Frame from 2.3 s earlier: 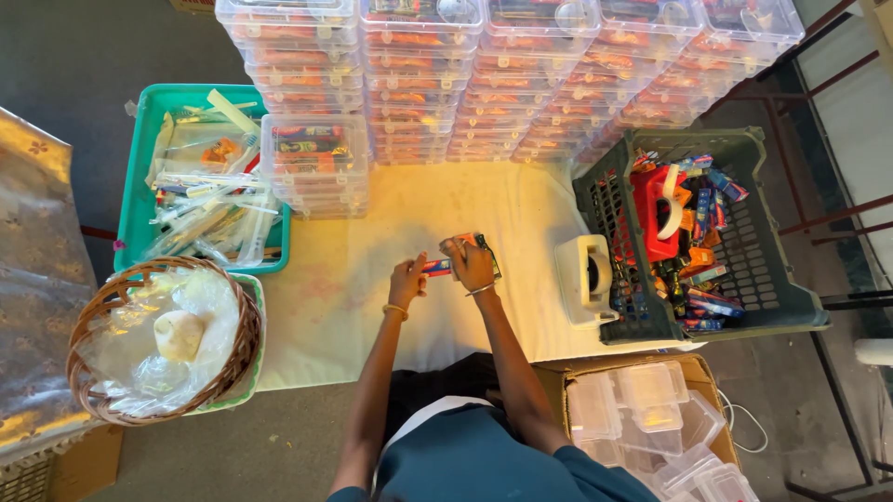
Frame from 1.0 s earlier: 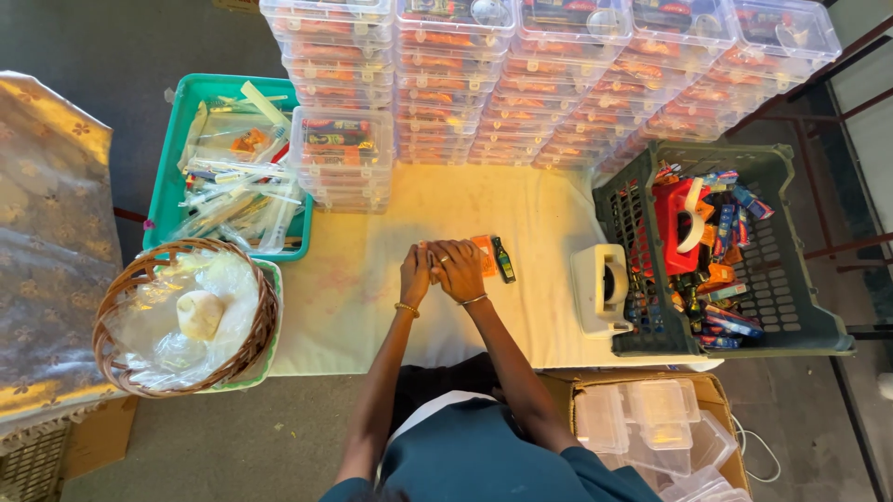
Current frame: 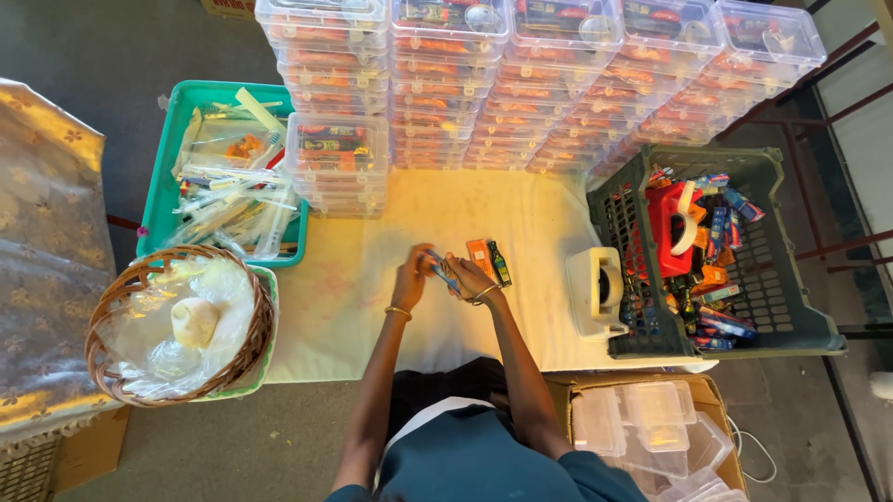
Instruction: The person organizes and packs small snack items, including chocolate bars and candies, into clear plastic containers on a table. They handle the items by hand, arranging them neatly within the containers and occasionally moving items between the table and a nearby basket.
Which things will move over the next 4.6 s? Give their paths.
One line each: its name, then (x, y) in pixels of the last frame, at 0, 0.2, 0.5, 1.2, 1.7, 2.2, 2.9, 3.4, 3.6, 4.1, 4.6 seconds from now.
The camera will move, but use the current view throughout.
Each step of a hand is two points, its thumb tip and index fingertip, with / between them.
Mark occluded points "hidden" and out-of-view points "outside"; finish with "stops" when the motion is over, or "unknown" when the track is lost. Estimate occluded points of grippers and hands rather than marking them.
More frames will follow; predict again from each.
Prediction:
blue and red toothpaste box: (441, 271) (440, 271) (440, 272) (424, 217) (444, 237) (434, 247) (411, 245) hidden hidden hidden (438, 273)
brown wiping cloth: (458, 273) (461, 274) (464, 279) (474, 243) (471, 249) (463, 256) (448, 267) (434, 244) (436, 257) (446, 274) (453, 263)
left hand: (423, 254)/(426, 243) (430, 258)/(432, 248) (426, 261)/(422, 250) (416, 240)/(413, 232) (426, 249)/(424, 238) (445, 260)/(436, 256) (420, 257)/(411, 254) (428, 260)/(433, 257) (418, 258)/(429, 268) (447, 278)/(442, 284) (436, 263)/(428, 268)
right hand: (448, 251)/(446, 276) (450, 252)/(447, 277) (449, 259)/(451, 273) (499, 236)/(480, 212) (515, 241)/(471, 226) (456, 245)/(458, 244) (452, 259)/(452, 258) (431, 264)/(424, 256) (435, 264)/(436, 244) (452, 263)/(458, 271) (457, 254)/(460, 260)

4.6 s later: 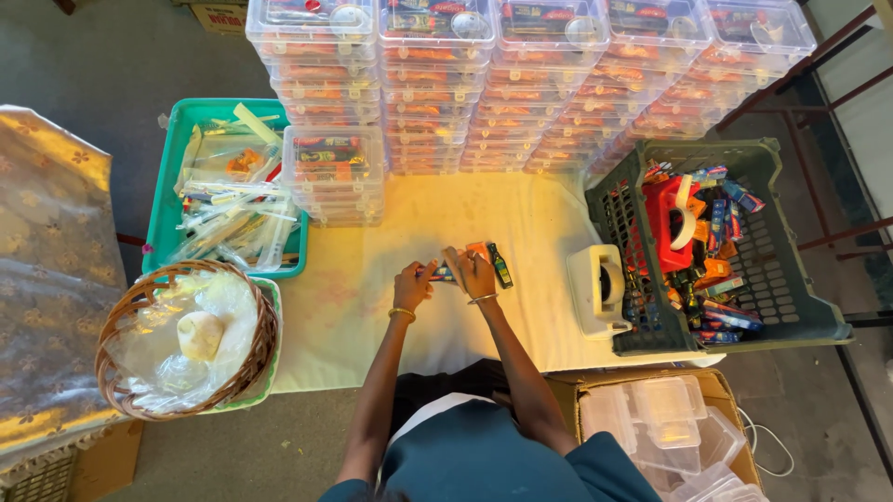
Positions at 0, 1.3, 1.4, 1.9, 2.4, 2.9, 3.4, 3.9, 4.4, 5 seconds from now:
blue and red toothpaste box: (441, 273) (423, 231) (448, 236) (411, 231) (440, 254) (462, 272) (455, 272) (456, 277) (454, 273) (448, 238)
brown wiping cloth: (456, 262) (474, 241) (466, 247) (481, 261) (475, 256) (500, 261) (480, 263) (475, 267) (476, 268) (482, 264)
left hand: (439, 263)/(431, 268) (419, 244)/(412, 231) (436, 251)/(423, 227) (410, 247)/(403, 234) (452, 271)/(455, 251) (456, 276)/(456, 272) (442, 267)/(442, 267) (448, 269)/(445, 266) (450, 271)/(448, 265) (438, 256)/(431, 244)
right hand: (460, 254)/(463, 259) (503, 244)/(477, 230) (493, 248)/(465, 234) (500, 249)/(476, 235) (466, 251)/(464, 239) (495, 245)/(488, 247) (477, 254)/(476, 263) (476, 255)/(473, 271) (477, 262)/(483, 262) (517, 246)/(478, 240)

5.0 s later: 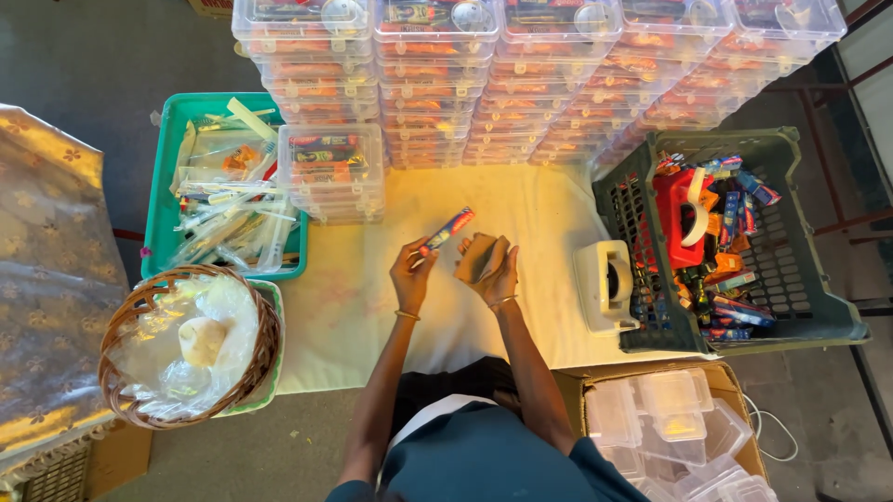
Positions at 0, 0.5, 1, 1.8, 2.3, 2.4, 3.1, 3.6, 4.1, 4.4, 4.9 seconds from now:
blue and red toothpaste box: (445, 233) (475, 261) (471, 276) (463, 275) (475, 259) (474, 259) (456, 261) (474, 249) (466, 259) (465, 267) (435, 266)
brown wiping cloth: (480, 259) (497, 258) (502, 256) (483, 254) (487, 252) (487, 252) (485, 256) (477, 246) (493, 249) (483, 253) (449, 273)
left hand: (435, 251)/(428, 239) (468, 282)/(465, 271) (472, 291)/(469, 274) (457, 266)/(465, 287) (466, 271)/(457, 267) (467, 273)/(456, 263) (440, 258)/(442, 258) (468, 277)/(463, 263) (451, 260)/(454, 269) (453, 263)/(458, 283) (439, 257)/(441, 243)
right hand: (515, 240)/(476, 235) (510, 241)/(489, 239) (509, 238)/(491, 241) (508, 240)/(487, 241) (491, 239)/(481, 238) (488, 238)/(478, 240) (485, 241)/(481, 246) (496, 242)/(476, 239) (493, 234)/(490, 231) (484, 240)/(489, 236) (435, 285)/(442, 273)

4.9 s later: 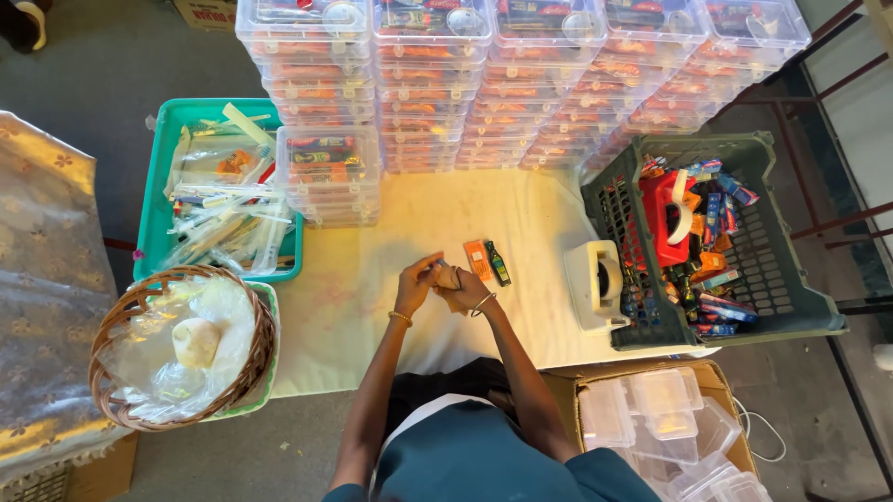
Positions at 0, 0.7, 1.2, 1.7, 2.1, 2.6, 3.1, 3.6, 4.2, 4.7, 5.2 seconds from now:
blue and red toothpaste box: (433, 271) (437, 272) (440, 272) (446, 278) (453, 259) (466, 267) (475, 273) (436, 272) (409, 260) (418, 262) (418, 262)
brown wiping cloth: (446, 278) (445, 279) (462, 288) (469, 276) (484, 266) (470, 267) (474, 264) (522, 273) (459, 264) (459, 273) (429, 279)
left hand: (436, 261)/(438, 248) (436, 266)/(432, 264) (428, 259)/(429, 254) (434, 267)/(435, 267) (442, 275)/(442, 263) (456, 288)/(451, 274) (454, 277)/(445, 271) (422, 276)/(416, 270) (413, 277)/(398, 263) (443, 285)/(435, 274) (397, 263)/(434, 255)
right hand: (433, 289)/(440, 277) (445, 284)/(452, 269) (444, 276)/(449, 277) (460, 261)/(466, 267) (507, 249)/(481, 250) (459, 255)/(458, 249) (475, 255)/(476, 254) (523, 250)/(526, 265) (445, 285)/(463, 256) (454, 289)/(463, 274) (423, 298)/(425, 283)

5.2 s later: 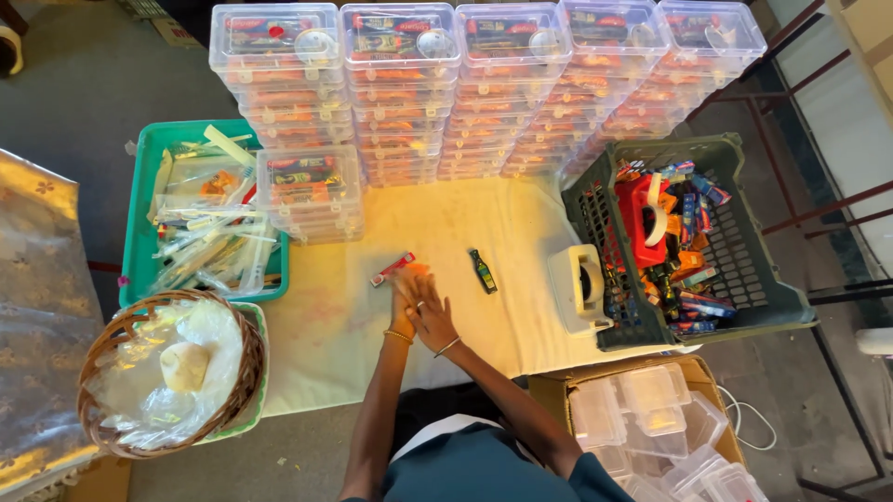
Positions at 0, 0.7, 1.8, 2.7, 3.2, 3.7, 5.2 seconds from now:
brown wiping cloth: (412, 287) (445, 271) (463, 267) (480, 258) (453, 257) (425, 278) (440, 278)
small orange packet: (416, 272) hidden (453, 292) (467, 295) (456, 270) hidden (428, 299)
left hand: (380, 274)/(417, 263) (421, 272)/(445, 268) (435, 262)/(472, 270) (473, 283)/(476, 278) (462, 268)/(454, 259) (421, 274)/(425, 263) (399, 271)/(446, 267)
right hand: (407, 307)/(408, 292) (444, 297)/(447, 270) (459, 268)/(457, 261) (481, 254)/(481, 257) (469, 257)/(453, 259) (439, 275)/(431, 263) (439, 293)/(442, 281)

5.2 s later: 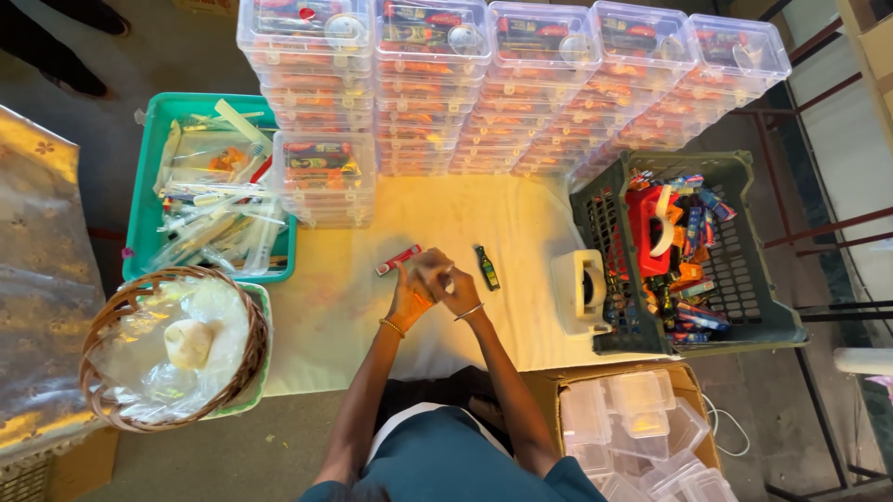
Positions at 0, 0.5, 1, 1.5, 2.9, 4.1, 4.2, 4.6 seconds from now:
brown wiping cloth: (431, 271) (433, 268) (416, 270) (427, 279) (418, 268) (419, 270) (423, 269) (454, 268)
small orange packet: (417, 290) (406, 295) (412, 301) (418, 307) hidden hidden hidden (437, 287)
left hand: (390, 260)/(438, 259) (403, 275)/(408, 267) (396, 279)/(416, 276) (419, 283)/(424, 279) (385, 256)/(431, 253) (394, 258)/(424, 254) (401, 259)/(427, 256) (437, 286)/(441, 276)
right hand: (428, 285)/(433, 273) (477, 271)/(474, 270) (417, 285)/(420, 275) (435, 275)/(444, 266) (418, 268)/(411, 262) (407, 282)/(405, 264) (415, 278)/(416, 265) (455, 255)/(446, 252)

